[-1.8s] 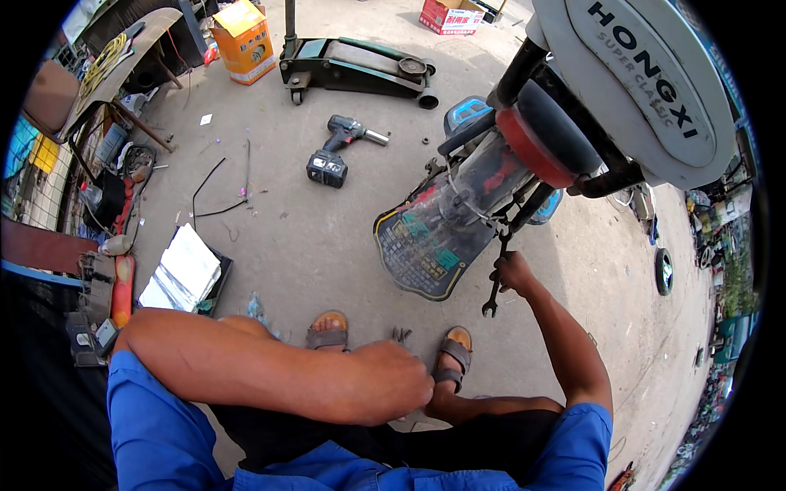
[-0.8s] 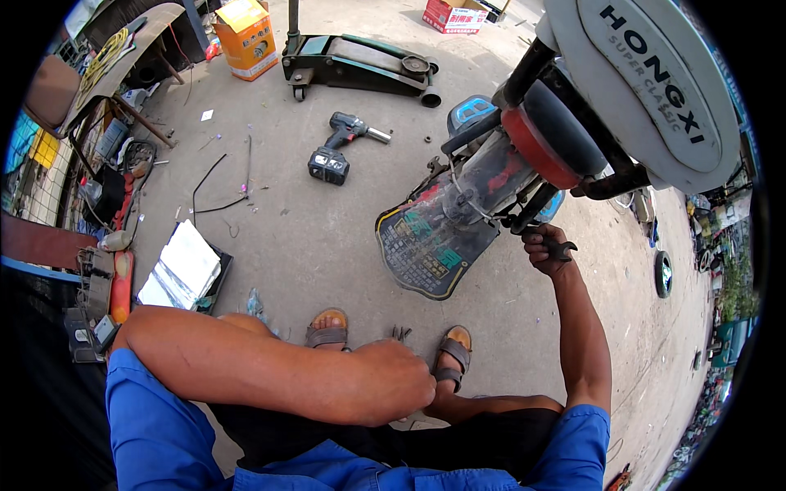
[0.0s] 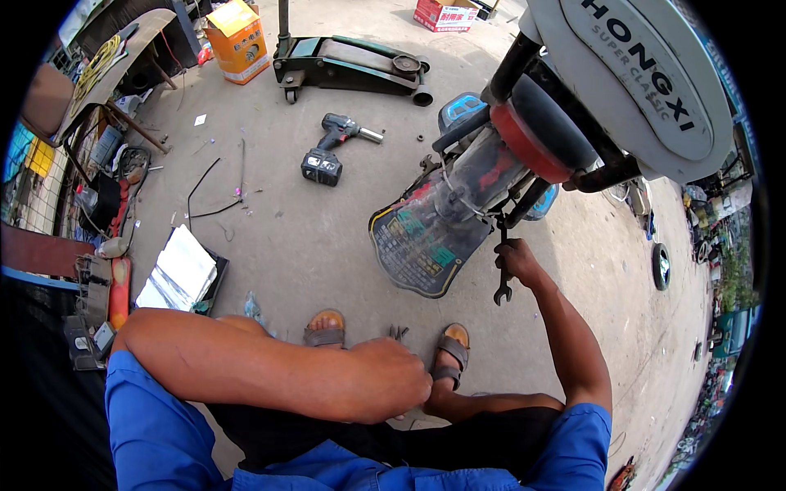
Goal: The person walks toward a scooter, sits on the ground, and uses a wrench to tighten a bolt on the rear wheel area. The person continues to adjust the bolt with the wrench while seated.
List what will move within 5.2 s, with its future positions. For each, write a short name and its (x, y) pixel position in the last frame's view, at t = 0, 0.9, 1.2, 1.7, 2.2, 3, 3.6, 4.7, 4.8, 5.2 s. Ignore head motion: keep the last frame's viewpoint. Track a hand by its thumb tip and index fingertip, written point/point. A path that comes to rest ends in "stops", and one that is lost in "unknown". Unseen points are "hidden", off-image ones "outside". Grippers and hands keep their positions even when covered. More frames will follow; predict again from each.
open-ended metal wrench: (504, 261) (501, 268) (524, 254) (492, 260) (524, 253) (510, 260) (486, 264) (489, 261) (486, 259) (515, 257)
right hand: (499, 248)/(498, 257) (497, 257)/(499, 265) (512, 238)/(508, 247) (491, 266)/(495, 265) (511, 237)/(511, 246) (503, 245)/(506, 254) (480, 264)/(486, 262) (486, 257)/(493, 260) (485, 259)/(492, 261) (506, 242)/(510, 253)

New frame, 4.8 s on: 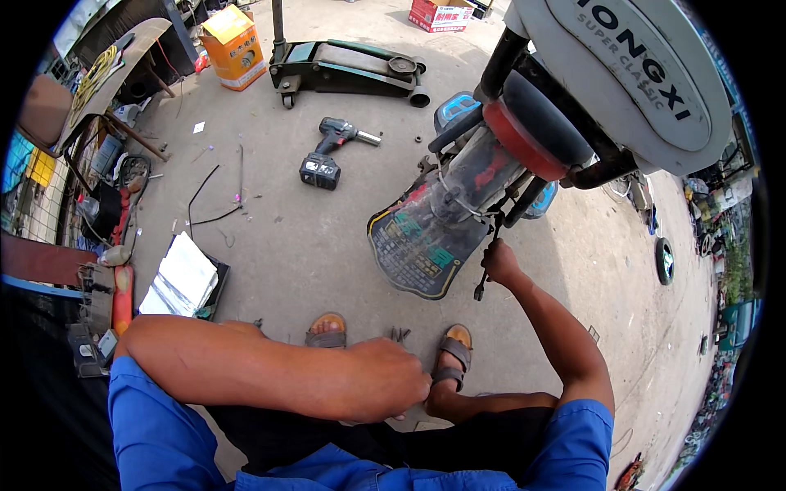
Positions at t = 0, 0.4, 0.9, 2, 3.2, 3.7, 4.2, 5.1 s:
open-ended metal wrench: (489, 259) (518, 256) (501, 260) (499, 264) (500, 268) (503, 257) stops
right hand: (488, 258)/(495, 260) (508, 241)/(513, 252) (499, 249)/(506, 256) (493, 264)/(500, 263) (490, 262)/(494, 266) (490, 243)/(494, 253) (497, 249)/(498, 260) (497, 247)/(499, 257)

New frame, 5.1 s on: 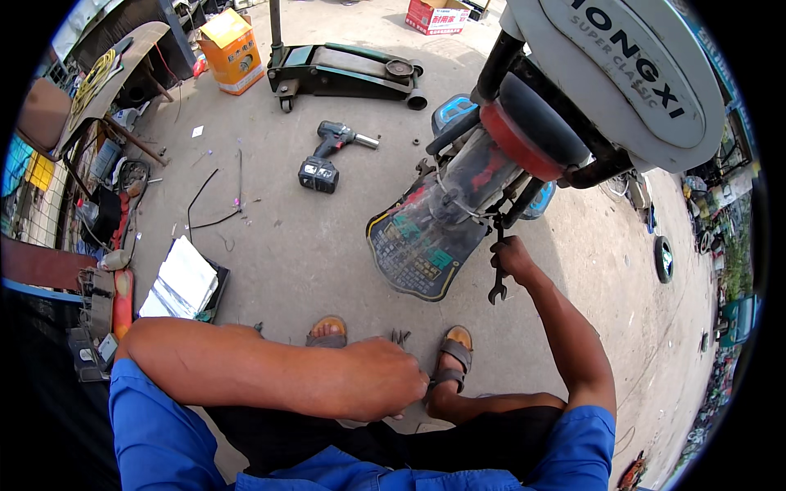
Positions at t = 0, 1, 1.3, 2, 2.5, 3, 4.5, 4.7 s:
open-ended metal wrench: (500, 261) (506, 262) (497, 262) (513, 252) (488, 265) (518, 253) (493, 261) (510, 257)

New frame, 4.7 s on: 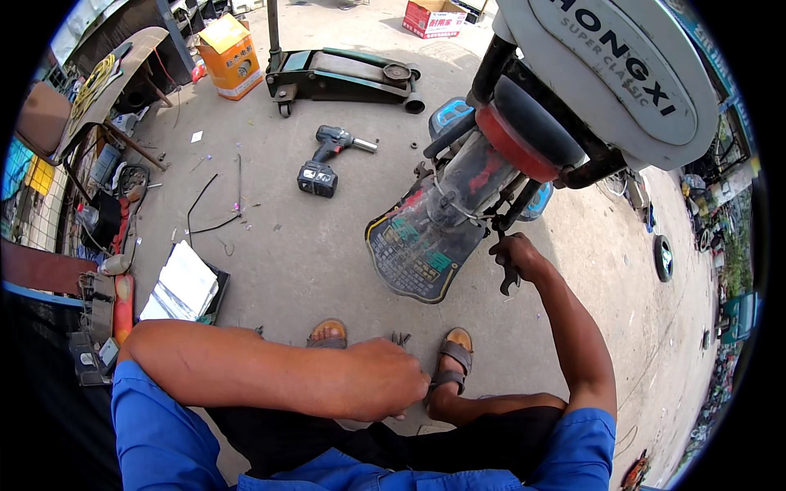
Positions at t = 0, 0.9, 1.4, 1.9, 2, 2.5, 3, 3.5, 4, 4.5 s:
open-ended metal wrench: (506, 258) (511, 257) (483, 265) (515, 253) (504, 260) (489, 266) (483, 264) (498, 264) (481, 263) (502, 260)
right hand: (498, 244)/(497, 256) (503, 243)/(496, 254) (480, 251)/(479, 261) (502, 239)/(499, 249) (493, 244)/(493, 255) (487, 255)/(485, 264) (479, 253)/(479, 265) (491, 253)/(490, 260) (476, 263)/(479, 269) (496, 250)/(496, 258)

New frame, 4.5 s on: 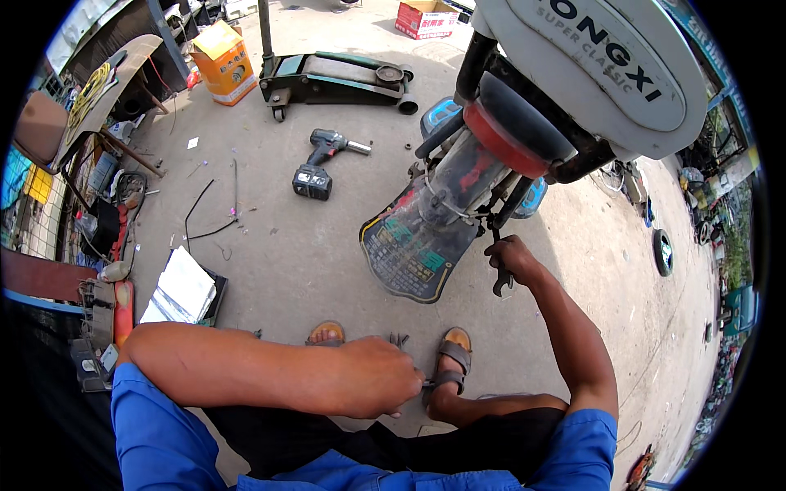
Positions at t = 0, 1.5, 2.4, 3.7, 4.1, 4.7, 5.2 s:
right hand: (493, 248)/(494, 257) (484, 256)/(482, 267) (487, 259)/(485, 268) (486, 256)/(485, 266) (491, 244)/(488, 255) (494, 249)/(494, 259) (479, 259)/(483, 269)

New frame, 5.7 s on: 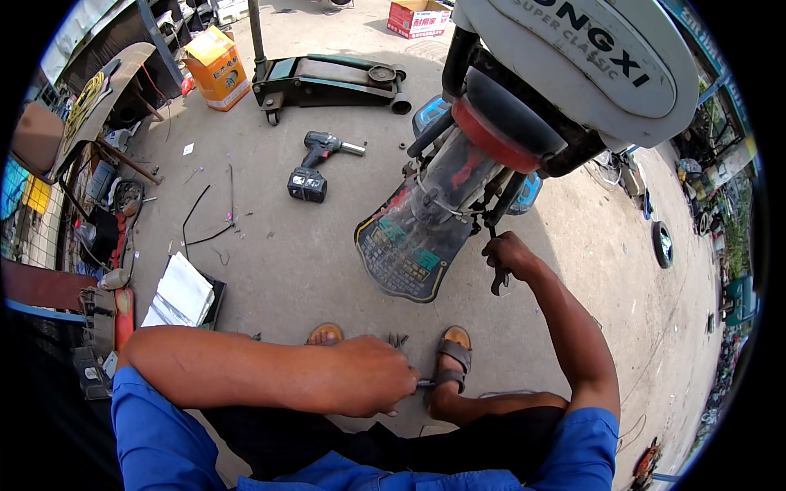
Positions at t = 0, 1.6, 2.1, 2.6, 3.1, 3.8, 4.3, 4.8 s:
open-ended metal wrench: (497, 259) (481, 259) (490, 266) (476, 262) (492, 262) (483, 261) (507, 251) (484, 264)
right hand: (490, 246)/(490, 258) (477, 251)/(478, 263) (487, 257)/(488, 267) (472, 261)/(476, 266) (485, 251)/(485, 262) (473, 274)/(480, 273) (495, 240)/(493, 249) (475, 269)/(484, 270)

